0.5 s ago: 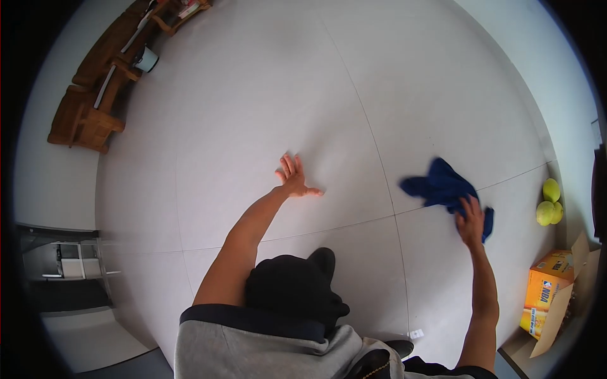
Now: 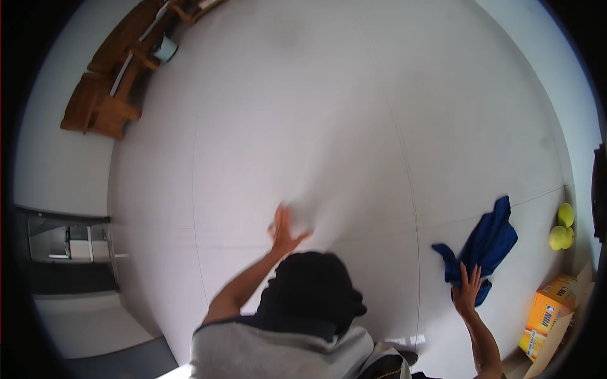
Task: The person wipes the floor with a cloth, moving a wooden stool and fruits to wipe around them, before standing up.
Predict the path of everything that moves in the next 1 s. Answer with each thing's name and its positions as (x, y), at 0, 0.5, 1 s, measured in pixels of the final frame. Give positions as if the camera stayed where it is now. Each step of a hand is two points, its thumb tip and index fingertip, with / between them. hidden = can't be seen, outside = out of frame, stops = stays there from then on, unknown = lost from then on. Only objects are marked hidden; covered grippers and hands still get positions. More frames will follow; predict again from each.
blue cloth: (482, 248) (481, 250) (464, 226)
left hand: (318, 232)/(300, 202) (311, 254)/(280, 223) (300, 246)/(298, 235)
right hand: (454, 288)/(463, 264) (452, 287)/(464, 265) (476, 218)/(475, 201)

